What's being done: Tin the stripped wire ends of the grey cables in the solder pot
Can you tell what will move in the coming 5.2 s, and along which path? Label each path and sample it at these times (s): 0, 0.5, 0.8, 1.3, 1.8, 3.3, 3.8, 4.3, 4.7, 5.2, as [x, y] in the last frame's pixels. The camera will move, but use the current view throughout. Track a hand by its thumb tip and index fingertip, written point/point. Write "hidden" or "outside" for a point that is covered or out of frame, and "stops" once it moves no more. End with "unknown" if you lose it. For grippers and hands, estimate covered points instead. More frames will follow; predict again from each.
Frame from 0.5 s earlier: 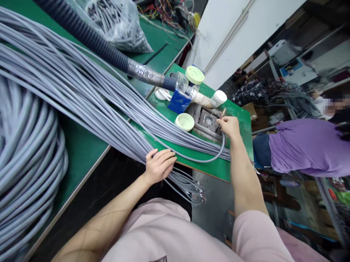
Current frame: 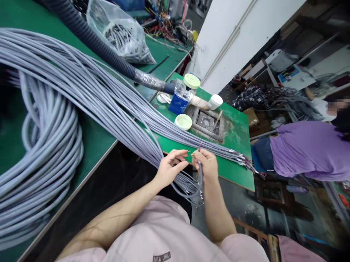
grey cable with stripped wire ends: [200, 182] [195, 193] [190, 199] [188, 197] [185, 202] [178, 198] [182, 194] [185, 193] [184, 193] [210, 180]
left hand: [188, 162]/[188, 152] [187, 163]/[185, 167] [186, 168]/[184, 174] [190, 169]/[192, 171] [194, 178]/[192, 180] [184, 169]/[186, 168] [186, 167]/[186, 166] [192, 171]/[188, 169] [185, 160]/[185, 161] [174, 149]/[175, 145]
right hand: [194, 152]/[195, 159] [187, 166]/[187, 173] [183, 183]/[178, 188] [196, 165]/[194, 167] [211, 150]/[208, 155] [189, 159]/[188, 160] [191, 158]/[188, 159] [190, 155]/[189, 160] [193, 162]/[188, 160] [212, 142]/[207, 136]

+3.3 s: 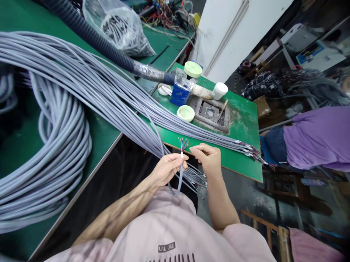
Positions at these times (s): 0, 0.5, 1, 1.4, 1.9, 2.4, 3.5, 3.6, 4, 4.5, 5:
grey cable with stripped wire ends: [179, 186] [184, 182] [187, 182] [186, 181] [211, 169] [212, 132] [202, 135] [202, 135] [213, 116] [209, 110] [208, 110]
left hand: [184, 158]/[187, 159] [187, 157]/[188, 156] [193, 160]/[190, 159] [186, 150]/[186, 151] [174, 139]/[175, 135] stops
right hand: [191, 149]/[189, 150] [192, 148]/[189, 149] [191, 144]/[190, 150] [194, 152]/[189, 149] [213, 130]/[208, 125] [207, 98]/[203, 100] [196, 98]/[193, 100] [197, 98]/[194, 100] [222, 89]/[219, 94] [226, 94]/[223, 99] [224, 95]/[222, 99]

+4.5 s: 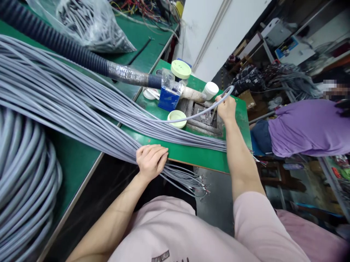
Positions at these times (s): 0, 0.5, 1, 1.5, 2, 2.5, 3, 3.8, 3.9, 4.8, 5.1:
grey cable with stripped wire ends: [201, 113] [201, 112] [206, 118] [208, 141] [208, 142] [200, 201] [186, 226] [183, 228] [183, 228] [186, 221] [183, 220]
left hand: [166, 153]/[169, 151] [166, 153]/[168, 151] [167, 152]/[168, 150] [166, 152]/[168, 151] [166, 153]/[168, 151] [190, 166]/[193, 171] [186, 175]/[189, 182] [182, 180]/[187, 185] [182, 181]/[187, 186] [189, 185]/[191, 192] [183, 179]/[180, 189]
right hand: [218, 96]/[215, 101] [216, 96]/[214, 101] [221, 96]/[217, 100] [215, 108]/[212, 109] [214, 109]/[212, 109] [199, 183]/[192, 185] [189, 202]/[183, 205] [186, 207]/[179, 213] [187, 207]/[179, 213] [186, 197]/[182, 204] [179, 197]/[179, 207]

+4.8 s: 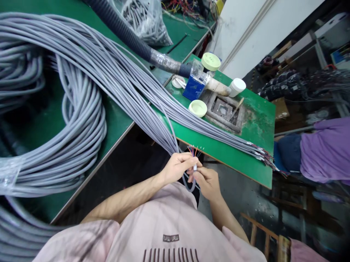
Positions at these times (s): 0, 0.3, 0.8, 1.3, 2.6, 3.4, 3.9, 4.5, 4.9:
grey cable with stripped wire ends: [191, 190] [188, 188] [188, 188] [189, 188] [207, 128] hidden hidden hidden hidden
grey cable with stripped wire ends: hidden hidden hidden hidden [193, 175] [192, 173] [191, 173] [232, 170] [205, 176]
left hand: [200, 158]/[199, 169] [196, 153]/[190, 164] [194, 152]/[190, 164] [197, 151]/[192, 163] [218, 134]/[219, 129] [217, 146]/[218, 140] [220, 146]/[218, 140] [220, 169]/[215, 167] [211, 160]/[206, 160]
right hand: [194, 172]/[189, 179] [188, 171]/[186, 180] [189, 172]/[186, 178] [191, 171]/[188, 178] [198, 173]/[194, 172] [195, 173]/[191, 172] [194, 172]/[190, 172] [276, 174]/[265, 164] [200, 175]/[191, 176]

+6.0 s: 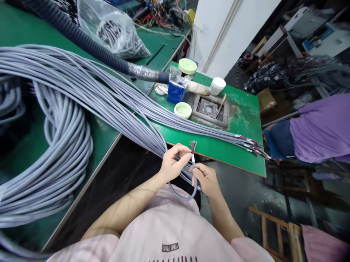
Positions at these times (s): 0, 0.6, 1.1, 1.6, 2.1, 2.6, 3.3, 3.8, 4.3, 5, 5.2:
grey cable with stripped wire ends: [186, 199] [188, 195] [192, 191] [195, 190] [210, 166] [200, 154] [205, 154] stops
left hand: [191, 153]/[191, 153] [192, 149]/[190, 147] [190, 154]/[187, 155] [195, 155]/[190, 157] [177, 139]/[176, 139] stops
right hand: [193, 168]/[188, 172] [190, 169]/[187, 173] [192, 164]/[187, 156] [195, 156]/[192, 155] [197, 125]/[197, 130] [188, 107]/[187, 111] [207, 104]/[206, 108] [215, 107]/[214, 108] stops

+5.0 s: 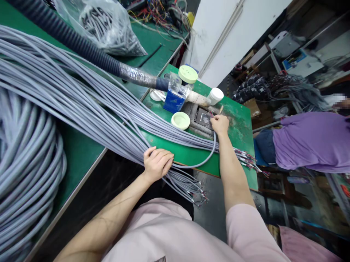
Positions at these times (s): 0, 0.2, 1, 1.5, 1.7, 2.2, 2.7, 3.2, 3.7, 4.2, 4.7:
grey cable with stripped wire ends: [201, 164] [201, 164] [203, 197] [198, 210] [197, 220] [196, 218] [190, 231] [185, 239] [182, 226] [193, 223] [206, 154]
left hand: [172, 157]/[174, 156] [172, 157]/[174, 156] [185, 166]/[185, 160] [187, 164]/[187, 162] [197, 176]/[199, 176] [201, 180]/[202, 181] [206, 195]/[202, 197] [203, 203]/[201, 203] [185, 182]/[187, 185] [183, 168]/[188, 169] [172, 155]/[173, 148]
right hand: [213, 119]/[210, 120] [212, 119]/[210, 120] [198, 153]/[195, 154] [191, 170]/[187, 163] [198, 175]/[194, 160] [196, 178]/[192, 166] [196, 168]/[194, 179] [200, 193]/[193, 189] [191, 170]/[190, 174] [188, 181]/[185, 177] [204, 110]/[199, 111]

